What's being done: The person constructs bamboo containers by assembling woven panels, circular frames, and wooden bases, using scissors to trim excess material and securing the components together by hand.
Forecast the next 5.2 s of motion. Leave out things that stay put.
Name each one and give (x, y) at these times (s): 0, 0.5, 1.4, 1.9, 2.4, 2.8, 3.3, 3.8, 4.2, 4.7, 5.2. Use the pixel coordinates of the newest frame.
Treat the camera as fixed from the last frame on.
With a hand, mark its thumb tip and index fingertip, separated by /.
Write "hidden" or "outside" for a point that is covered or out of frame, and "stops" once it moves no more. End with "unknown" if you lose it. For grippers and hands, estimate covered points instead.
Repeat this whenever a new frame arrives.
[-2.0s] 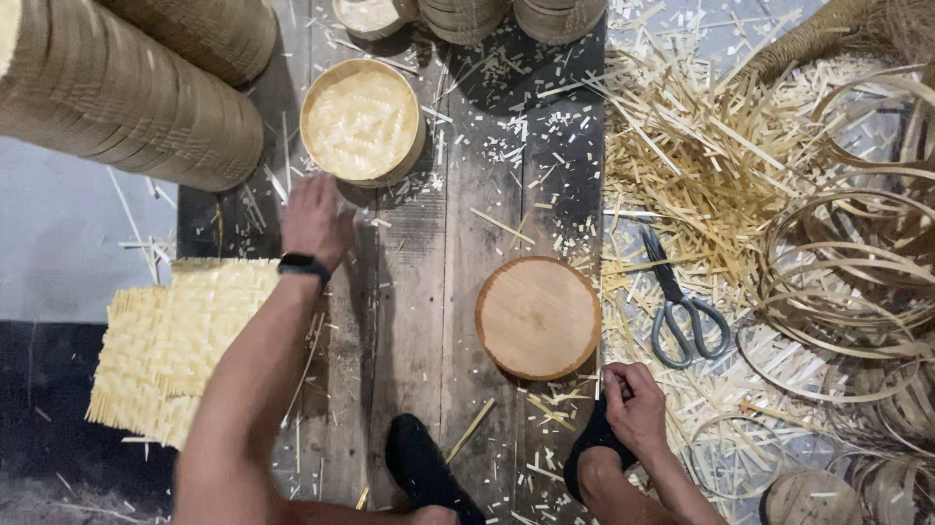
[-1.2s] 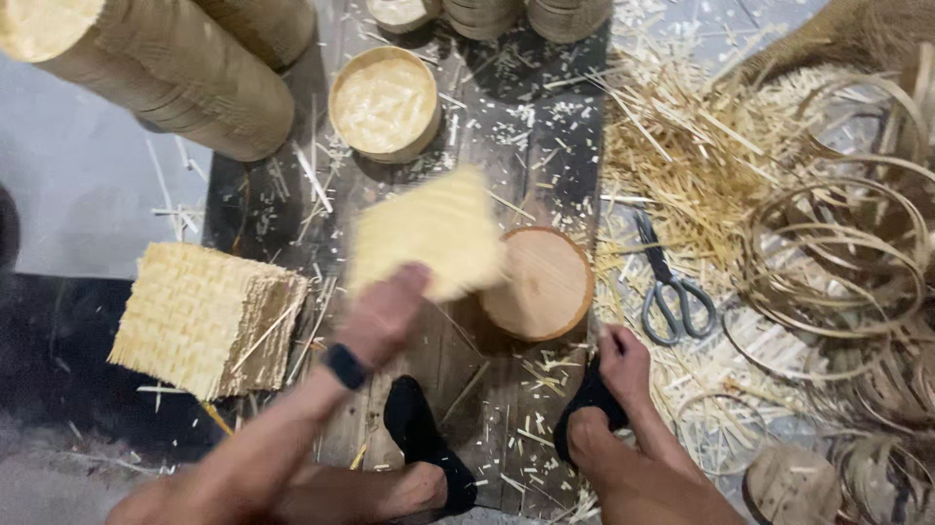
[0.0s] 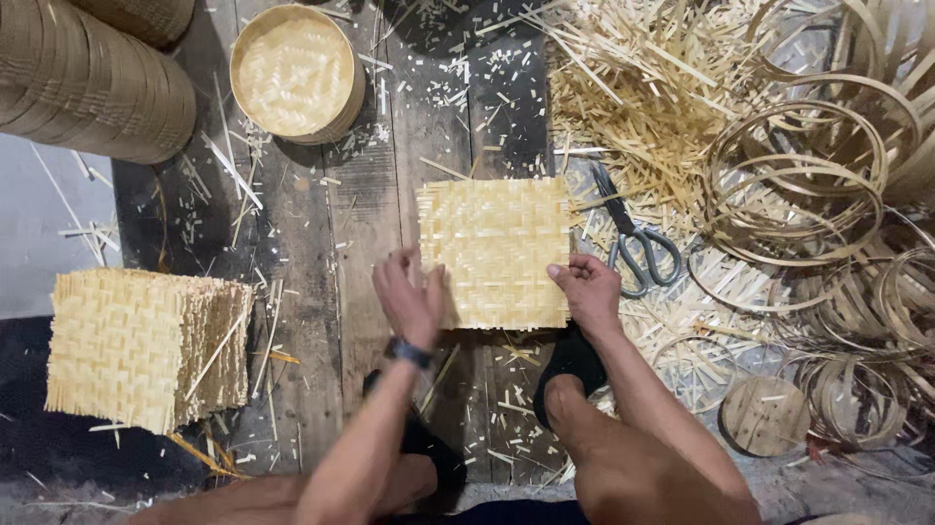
bamboo ring: hidden hidden (846, 196) outside outside (550, 415) (516, 335) (507, 319) (514, 248) (518, 243) (520, 243)
left hand: (437, 267)/(412, 257) (486, 315)/(489, 316) (603, 363)/(603, 348) (592, 381)/(603, 386) (451, 353)/(504, 455) (407, 305)/(441, 368) (383, 243)/(408, 283) (393, 250)/(410, 274) (443, 235)/(439, 226) (455, 243)/(447, 233) (458, 245)/(448, 236)
right hand: (553, 270)/(561, 265) (548, 261)/(560, 254) (779, 235)/(772, 221) (634, 418)/(663, 398) (511, 474)/(521, 448) (528, 330)/(552, 289) (662, 252)/(612, 278) (610, 246)/(589, 265) (579, 237)/(589, 225) (582, 239)/(591, 224) (586, 231)/(592, 220)

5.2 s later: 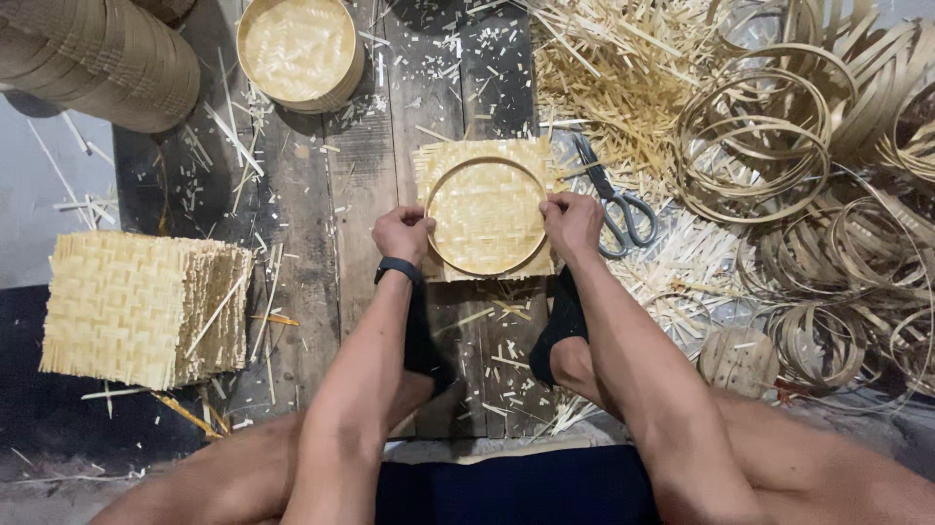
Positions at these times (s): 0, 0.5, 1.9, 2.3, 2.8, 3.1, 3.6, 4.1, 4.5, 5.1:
woven bamboo panel: (486, 211) (486, 211) (477, 185) (473, 191) (470, 197) (470, 198) (468, 209) (479, 222) (532, 206) (468, 210)
bamboo ring: (486, 217) (484, 219) (479, 202) (475, 208) (471, 211) (470, 213) (469, 222) (479, 230) (523, 208) (464, 227)
large scissors with gray handles: (614, 201) (614, 201) (614, 201) (614, 201) (614, 201) (614, 201) (614, 201) (614, 201) (614, 201) (596, 214)
left hand: (429, 221)/(420, 214) (429, 225)/(418, 217) (466, 142)/(465, 144) (463, 142)/(459, 150) (463, 148)/(454, 163) (464, 148)/(451, 150) (418, 201)/(415, 206) (429, 209)/(429, 205) (502, 240)/(504, 216) (494, 232)/(445, 191)
right hand: (546, 204)/(550, 195) (540, 208)/(546, 200) (473, 174)/(475, 146) (479, 143)/(477, 143) (489, 136)/(496, 167) (485, 135)/(503, 138) (411, 166)/(438, 168) (517, 112)/(515, 127) (692, 246)/(701, 247) (601, 258)/(617, 237)

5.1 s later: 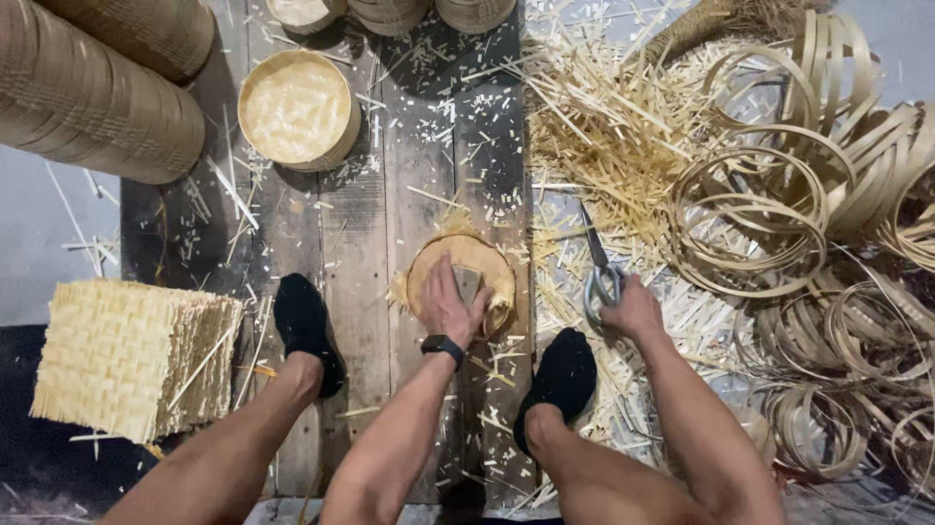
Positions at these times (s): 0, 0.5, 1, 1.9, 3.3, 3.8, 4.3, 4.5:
woven bamboo panel: (459, 277) (471, 271) (476, 275) (479, 287) (472, 295) stops
round wooden mold with handle: (460, 284) (472, 275) (477, 279) (480, 290) (473, 298) stops
bamboo ring: (460, 284) (472, 275) (477, 279) (480, 290) (473, 298) stops
large scissors with gray handles: (600, 270) (584, 305) (564, 282) (555, 277) (554, 277) (551, 276) (551, 278) (533, 280)
left hand: (491, 290)/(444, 249) (490, 289)/(472, 243) (495, 295)/(476, 255) (482, 316)/(497, 275) (475, 327)/(492, 298) (482, 306)/(457, 255) (472, 318)/(479, 270) (471, 326)/(490, 278)
right hand: (605, 314)/(624, 291) (571, 321)/(600, 303) (573, 292)/(593, 284) (567, 289)/(595, 269) (575, 287)/(591, 276) (566, 288)/(585, 276) (551, 291)/(584, 287) (549, 288)/(574, 281)

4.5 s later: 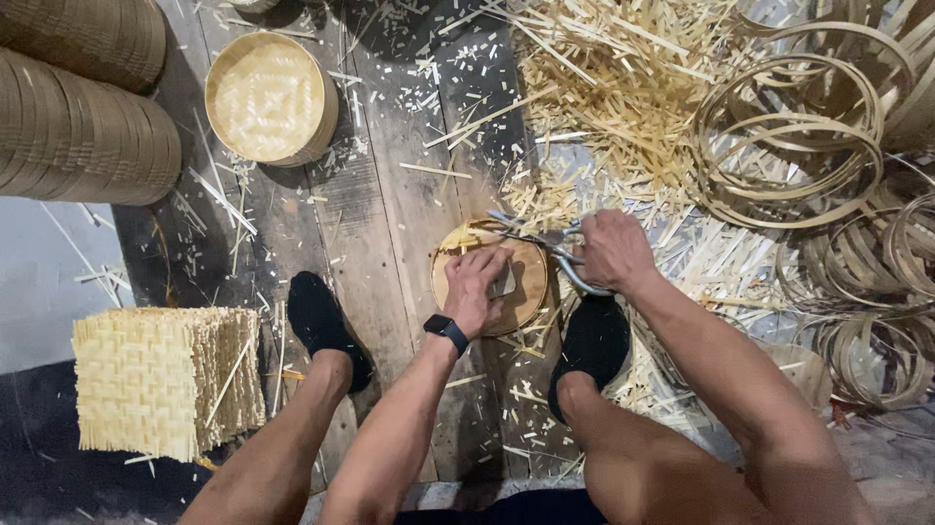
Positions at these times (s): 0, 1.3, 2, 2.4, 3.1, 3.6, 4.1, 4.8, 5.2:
woven bamboo panel: (488, 277) hidden hidden hidden hidden hidden hidden (524, 231) (520, 233)
round wooden mold with handle: (489, 279) (490, 281) (492, 283) (501, 295) (494, 295) (498, 274) (497, 275) (527, 252) (527, 251)
bamboo ring: (489, 279) (490, 281) (492, 283) (501, 296) (494, 294) (498, 273) (497, 274) (522, 238) (520, 239)
large scissors with gray handles: (557, 246) (566, 245) (630, 208) (640, 220) stops
left hand: (497, 306)/(510, 254) (520, 310)/(502, 252) (486, 240)/(467, 218) (507, 238)/(499, 231) (449, 277)/(442, 273) (474, 309)/(482, 301) (464, 296)/(460, 287) (485, 253)/(488, 236) (472, 241)/(478, 224)
right hand: (575, 253)/(601, 242) (580, 260)/(606, 243) (627, 248)/(657, 222) (541, 274)/(551, 275) (545, 290)/(548, 287) (542, 297)/(540, 300) (541, 292)/(554, 292) (513, 286)/(533, 261) (526, 286)/(542, 263)

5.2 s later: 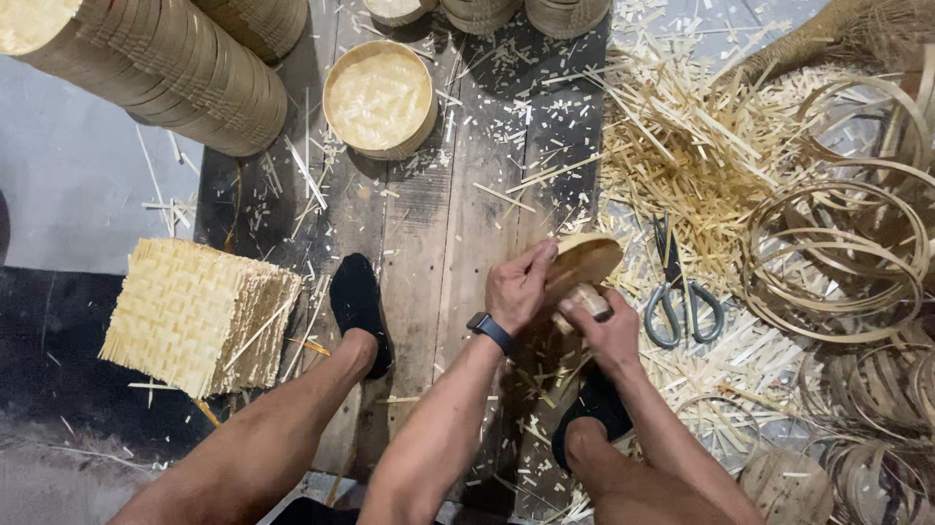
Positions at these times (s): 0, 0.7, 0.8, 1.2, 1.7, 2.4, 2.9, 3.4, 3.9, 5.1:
woven bamboo panel: (576, 262) (464, 256) (478, 267) (511, 287) (524, 288) (380, 79) (382, 86) (397, 90) stops
round wooden mold with handle: (580, 279) (578, 308) (587, 308) (535, 302) (535, 302) (535, 302) (535, 302) (535, 302) (535, 302) hidden
bamboo ring: (574, 268) (464, 256) (478, 267) (511, 287) (528, 290) (380, 79) (382, 86) (397, 90) stops
woven bamboo panel: (168, 316) (168, 316) (168, 316) (168, 316) (168, 316) (168, 316) (168, 316) (168, 316) (184, 312) (537, 281)
left hand: (539, 254)/(546, 242) (394, 220)/(410, 232) (416, 223)/(428, 238) (477, 229)/(477, 232) (604, 303)/(574, 268) (393, 154)/(403, 130) (393, 155)/(404, 133) (320, 207)/(283, 172) (240, 316)/(237, 320) (479, 289)/(470, 284)
right hand: (572, 310)/(588, 296) (609, 341)/(598, 326) (647, 336)/(623, 324) (591, 316)/(577, 320) (605, 339)/(603, 335) (607, 336)/(603, 332) (603, 334)/(600, 330) (604, 334)/(601, 330) (605, 336)/(602, 332) (586, 299)/(593, 292)

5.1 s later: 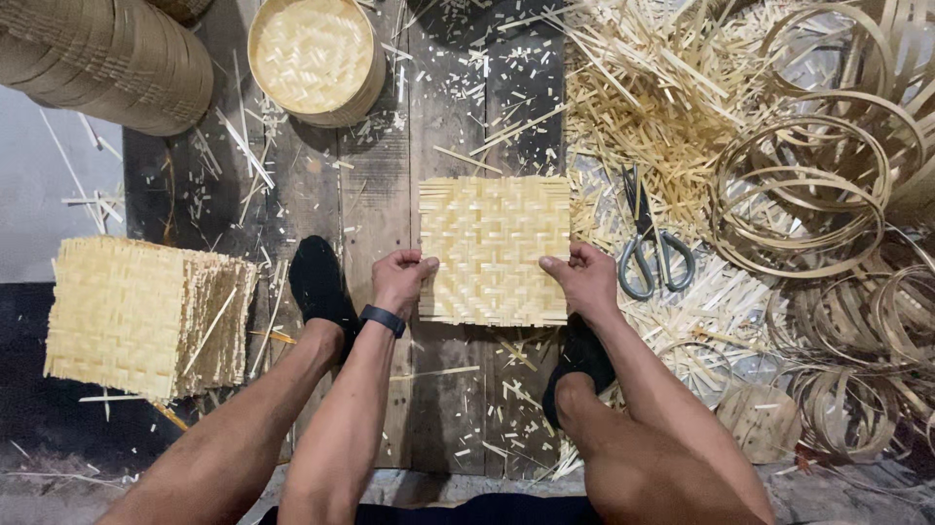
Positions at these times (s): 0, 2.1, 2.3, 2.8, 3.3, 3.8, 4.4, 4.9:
bamboo ring: hidden hidden hidden (679, 461) (591, 469) (518, 336) (518, 338) (523, 288)
left hand: (434, 264)/(425, 260) (543, 370)/(539, 371) (597, 381)/(589, 371) (617, 382)/(631, 358) (487, 293)/(498, 369) (400, 247)/(422, 276) (423, 245)/(421, 287) (409, 242)/(438, 239)
right hand: (545, 264)/(551, 256) (725, 211)/(742, 211) (785, 253)/(777, 268) (685, 363)/(688, 336) (521, 356)/(537, 355) (611, 241)/(577, 254) (601, 257)/(597, 302) (633, 234)/(604, 237)

